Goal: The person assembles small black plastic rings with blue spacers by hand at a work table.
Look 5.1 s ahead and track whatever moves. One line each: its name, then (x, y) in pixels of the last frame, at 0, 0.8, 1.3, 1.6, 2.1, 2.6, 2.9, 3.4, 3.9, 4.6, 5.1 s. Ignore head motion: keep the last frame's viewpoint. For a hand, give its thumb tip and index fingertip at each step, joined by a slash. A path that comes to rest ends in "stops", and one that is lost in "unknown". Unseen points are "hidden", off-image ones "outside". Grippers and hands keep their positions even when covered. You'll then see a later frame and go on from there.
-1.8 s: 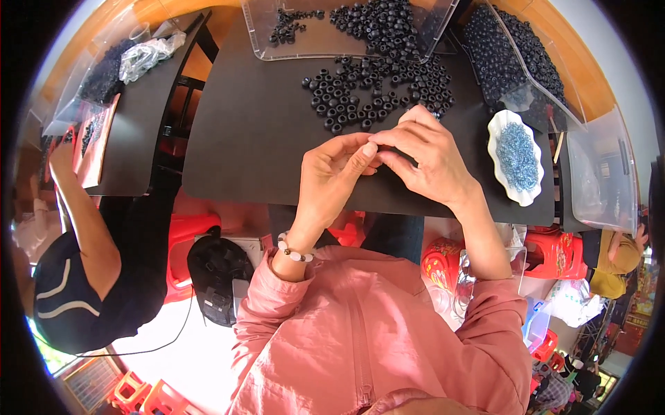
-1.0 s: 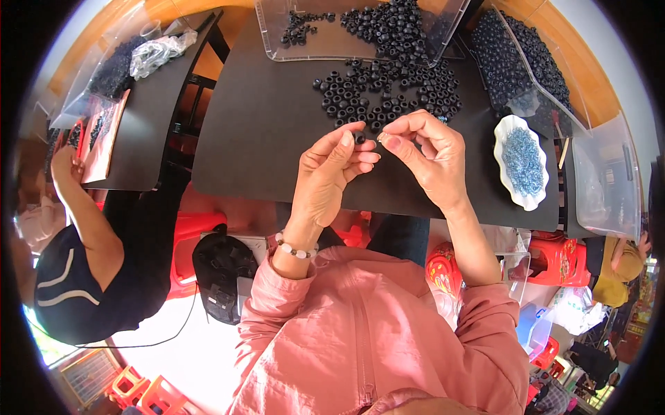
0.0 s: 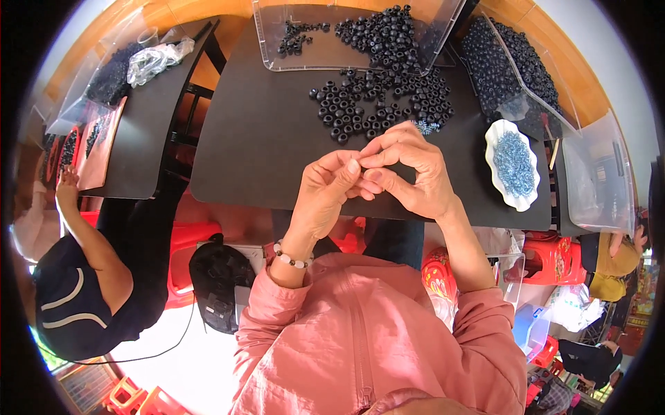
black round plastic ring: (362, 156) (370, 158) (371, 162) (373, 162) (373, 162) (371, 167) (380, 175) (386, 183) (389, 188) (398, 208) (404, 221)
small black plastic plug: hidden hidden hidden hidden (401, 114) (393, 153) (392, 171) (393, 182) (398, 188) (405, 206) (409, 219)
left hand: (352, 160)/(368, 161) (370, 162)/(373, 154) (373, 168)/(374, 156) (373, 168)/(375, 157) (373, 168)/(375, 156) (371, 172)/(372, 158) (381, 183)/(378, 167) (387, 190)/(387, 172) (391, 196)/(389, 180) (394, 219)/(400, 195) (393, 229)/(407, 206)
right hand: (371, 175)/(370, 166) (395, 91)/(403, 93) (384, 97)/(394, 94) (397, 95)/(399, 96) (407, 110)/(398, 109) (400, 151)/(396, 151) (400, 170)/(397, 172) (401, 182)/(401, 184) (402, 194)/(406, 188) (410, 207)/(396, 201) (419, 221)/(401, 217)

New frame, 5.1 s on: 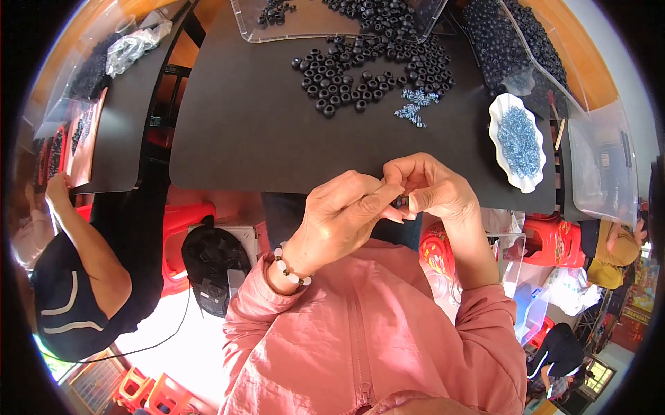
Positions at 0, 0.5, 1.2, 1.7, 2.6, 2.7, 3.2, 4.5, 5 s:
black round plastic ring: (398, 202) (394, 192) (389, 179) hidden hidden hidden hidden hidden hidden
small black plastic plug: (404, 200) (400, 189) (395, 173) hidden hidden hidden hidden hidden hidden
left hand: (386, 210)/(401, 186) (379, 212)/(403, 191) (386, 186)/(387, 166) (395, 179)/(395, 161) (384, 155)/(381, 161) (385, 154)/(382, 162) (382, 152)/(381, 162) (365, 135)/(364, 125) (362, 140)/(369, 129)
right hand: (415, 203)/(395, 197) (407, 211)/(400, 205) (419, 158)/(389, 175) (403, 163)/(403, 175) (462, 61)/(460, 57) (432, 86)/(435, 84) (422, 93)/(420, 85) (388, 140)/(386, 124) (430, 133)/(433, 126)

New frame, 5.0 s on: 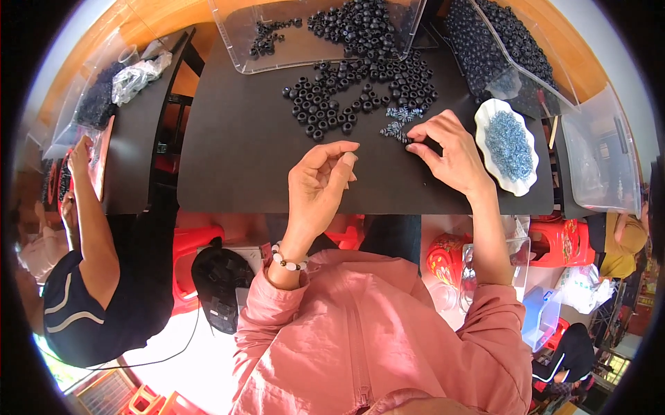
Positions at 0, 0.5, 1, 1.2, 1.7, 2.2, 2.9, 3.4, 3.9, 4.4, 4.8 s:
small blue coil spacer: hidden (404, 135) (381, 154) (368, 162) (360, 165) hidden hidden hidden hidden hidden hidden
small black plastic plug: hidden hidden hidden hidden hidden hidden hidden hidden hidden (405, 119) (397, 132)
left hand: (349, 160)/(355, 149) (356, 160)/(358, 146) (348, 171)/(353, 154) (345, 171)/(351, 155) (354, 174)/(356, 157) (359, 172)/(359, 155) (360, 168)/(357, 158) (363, 169)/(359, 161) (362, 170)/(358, 160) (359, 169)/(357, 158) (354, 168)/(352, 158)
right hand: (416, 146)/(418, 139) (411, 136)/(413, 136) (390, 151)/(386, 163) (378, 158)/(376, 170) (367, 165)/(374, 178) (362, 161)/(369, 169) (383, 74)/(384, 73) (362, 79)/(367, 74) (375, 64)/(375, 62) (410, 114)/(401, 117) (406, 132)/(398, 131)

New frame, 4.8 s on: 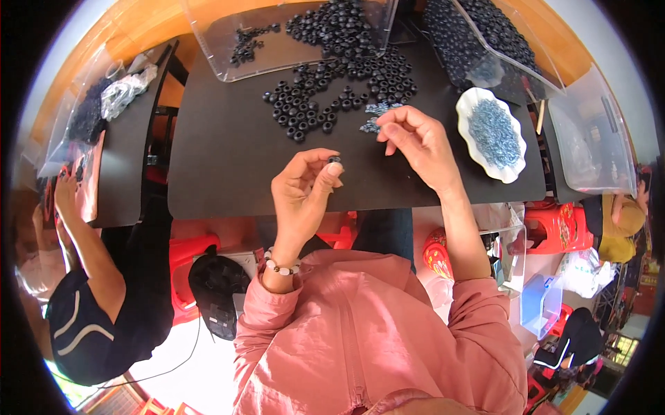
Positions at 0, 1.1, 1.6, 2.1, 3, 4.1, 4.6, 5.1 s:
black round plastic ring: (335, 160) (330, 154) (335, 160) (353, 187) (367, 201) (370, 209) (366, 201) (399, 161)
small black plastic plug: (378, 128) hidden (361, 151) (374, 180) (374, 199) (377, 207) (372, 197) hidden
left hand: (338, 166)/(335, 156) (329, 157)/(330, 149) (333, 164)/(334, 152) (355, 196)/(356, 180) (369, 211)/(368, 192) (366, 214)/(371, 196) (366, 208)/(364, 189) (371, 200)/(369, 181)
right hand: (387, 127)/(379, 126) (362, 141)/(362, 138) (367, 152)/(360, 148) (384, 179)/(379, 178) (380, 201)/(385, 197) (388, 202)/(373, 214) (391, 192)/(370, 203) (405, 163)/(403, 162)

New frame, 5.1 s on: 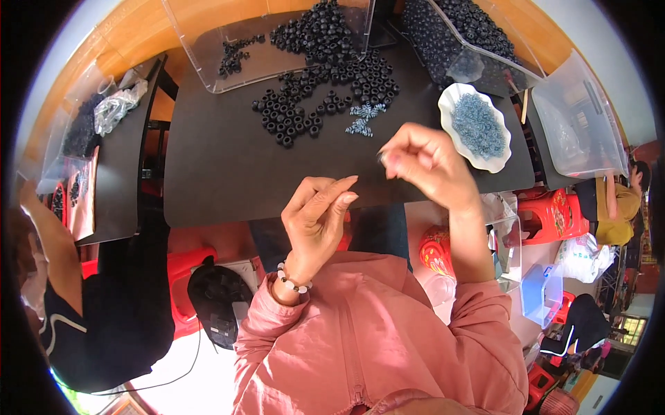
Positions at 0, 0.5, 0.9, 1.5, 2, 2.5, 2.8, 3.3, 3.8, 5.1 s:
black round plastic ring: hidden hidden hidden (338, 106) (332, 128) (325, 153) (321, 170) hidden hidden (343, 132)
left hand: (357, 198)/(354, 180) (341, 190)/(342, 183) (341, 189)/(344, 189) (333, 173)/(336, 172) (329, 175)/(330, 163) (322, 176)/(323, 159) (327, 176)/(324, 159) (333, 149)/(338, 141) (344, 121)/(339, 117) (340, 135)/(341, 125)
right hand: (387, 159)/(385, 159) (473, 23)/(474, 18) (361, 106)/(358, 99) (343, 112)/(345, 101) (343, 184)/(337, 167) (367, 132)/(365, 124) (348, 130)/(355, 124) (355, 101)/(351, 105) (343, 108)/(341, 110) (358, 118)/(356, 117)

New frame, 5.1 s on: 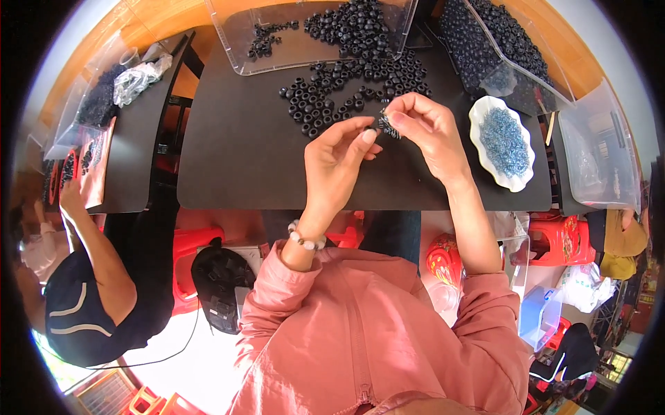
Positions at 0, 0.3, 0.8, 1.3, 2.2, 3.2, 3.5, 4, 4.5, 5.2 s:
black round plastic ring: (373, 130) (365, 162) (366, 178) (362, 178) (356, 178) (352, 181) (355, 183) (358, 187) (355, 187) (362, 190)
small blue coil spacer: (384, 115) (390, 157) (381, 172) (379, 173) (369, 177) (356, 183) (361, 184) (361, 187) hidden hidden
left hand: (370, 133)/(371, 123) (355, 168)/(366, 151) (362, 190)/(365, 164) (362, 188)/(363, 167) (334, 171)/(361, 175) (334, 173)/(357, 171) (337, 176)/(361, 176) (343, 180)/(364, 180) (342, 179)/(364, 183) (347, 186)/(357, 198)
right hand: (391, 118)/(389, 117) (400, 156)/(395, 149) (390, 174)/(386, 165) (388, 175)/(385, 167) (377, 180)/(380, 173) (369, 187)/(368, 182) (373, 188)/(374, 183) (372, 188)/(372, 181) (369, 192)/(365, 185) (376, 193)/(377, 191)

